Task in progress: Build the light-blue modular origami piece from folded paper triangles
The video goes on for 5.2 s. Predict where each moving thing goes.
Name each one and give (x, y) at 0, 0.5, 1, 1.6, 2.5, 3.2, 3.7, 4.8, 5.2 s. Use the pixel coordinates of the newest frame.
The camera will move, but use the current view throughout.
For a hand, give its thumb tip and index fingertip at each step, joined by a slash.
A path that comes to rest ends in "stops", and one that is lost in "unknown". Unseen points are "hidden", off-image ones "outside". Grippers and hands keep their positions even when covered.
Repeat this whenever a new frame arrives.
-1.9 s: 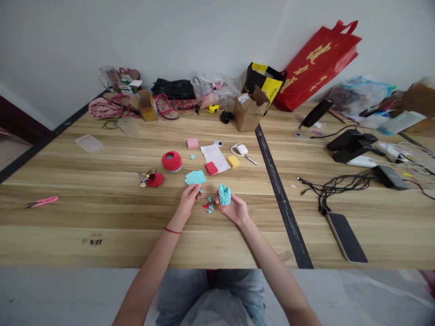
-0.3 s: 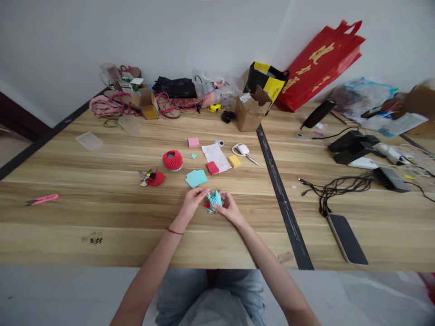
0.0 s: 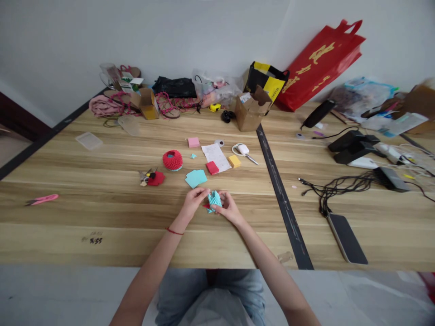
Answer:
left hand: (210, 191)/(209, 194) (210, 190)/(207, 195) (211, 191)/(209, 194) (214, 195)/(210, 198) (207, 188)/(209, 194) (215, 198)/(214, 193) (216, 200)/(213, 193) (217, 200)/(213, 195) (213, 195)/(214, 191)
right hand: (212, 207)/(219, 198) (211, 207)/(218, 197) (211, 206)/(218, 198) (212, 206)/(217, 196) (211, 207)/(216, 195) (217, 203)/(218, 192) (228, 198)/(222, 195) (226, 193)/(219, 199) (224, 196)/(217, 200)

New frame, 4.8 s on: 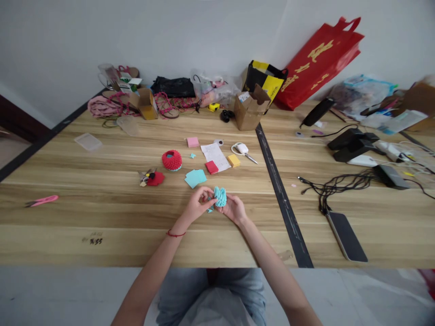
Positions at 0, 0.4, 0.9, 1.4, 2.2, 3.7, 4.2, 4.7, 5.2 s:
small light-blue folded paper triangles: hidden hidden hidden (200, 189) (200, 194) (200, 198) (201, 196) (201, 196) (195, 192)
left hand: (216, 200)/(213, 195) (213, 195)/(213, 191) (212, 194)/(212, 196) (200, 184)/(200, 188) (212, 193)/(212, 191) (206, 189)/(205, 193) (214, 195)/(211, 198) (214, 195)/(210, 199) (210, 190)/(205, 194)

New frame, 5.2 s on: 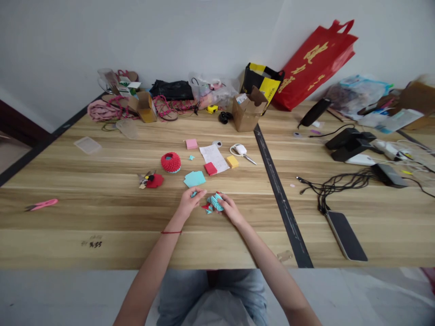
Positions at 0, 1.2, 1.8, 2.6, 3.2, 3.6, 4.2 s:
small light-blue folded paper triangles: (194, 194) (192, 194) (199, 203) (200, 198) (200, 199) (191, 193) hidden
left hand: (209, 191)/(204, 196) (198, 186)/(197, 190) (207, 190)/(203, 201) (213, 196)/(213, 198) (213, 198)/(212, 199) (205, 191)/(203, 195) unknown

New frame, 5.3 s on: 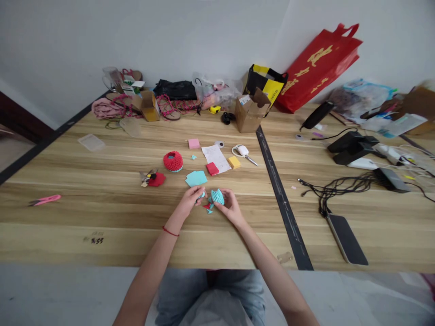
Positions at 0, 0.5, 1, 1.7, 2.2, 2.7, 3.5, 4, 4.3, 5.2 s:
left hand: (206, 189)/(204, 194) (204, 189)/(199, 195) (207, 190)/(206, 194) (211, 195)/(206, 197) (210, 197)/(206, 193) (213, 202)/(210, 194) (208, 193)/(206, 195) (201, 188)/(202, 193) (205, 190)/(204, 194) (215, 199)/(216, 189)
right hand: (215, 204)/(219, 192) (217, 204)/(219, 193) (215, 207)/(215, 196) (215, 206)/(214, 198) (214, 206)/(215, 195) (212, 209)/(214, 198) (218, 204)/(215, 195) (224, 199)/(217, 193) (222, 201)/(216, 192) (219, 203)/(225, 195)

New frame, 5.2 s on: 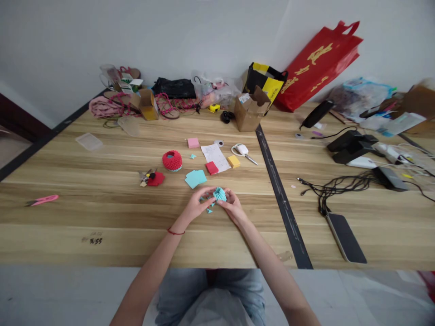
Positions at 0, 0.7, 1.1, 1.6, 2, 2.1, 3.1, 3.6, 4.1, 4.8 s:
left hand: (215, 199)/(216, 188) (213, 195)/(215, 188) (211, 194)/(212, 193) (206, 189)/(211, 194) (205, 189)/(212, 194) (205, 189)/(211, 194) (209, 192)/(210, 196) (201, 187)/(210, 191) (198, 189)/(211, 186) (201, 195)/(213, 190)
right hand: (219, 202)/(224, 194) (220, 200)/(224, 194) (216, 203)/(220, 192) (216, 202)/(216, 192) stops

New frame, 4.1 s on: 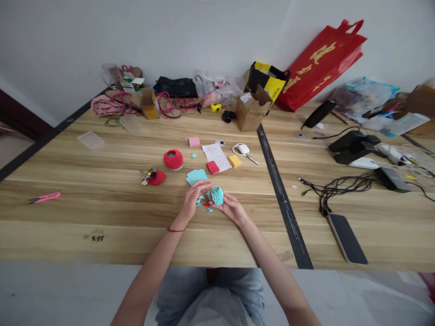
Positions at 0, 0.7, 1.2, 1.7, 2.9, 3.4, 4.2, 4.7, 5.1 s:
left hand: (199, 188)/(212, 186) (202, 194)/(214, 189) (204, 195)/(216, 190) (205, 195)/(216, 191) (203, 185)/(203, 191) (210, 191)/(210, 194) (207, 191)/(210, 195) (205, 190)/(209, 191) (205, 188)/(207, 192)
right hand: (223, 198)/(217, 194) (222, 197)/(216, 193) (222, 200)/(216, 193) (220, 202)/(216, 193) (212, 207)/(216, 193) stops

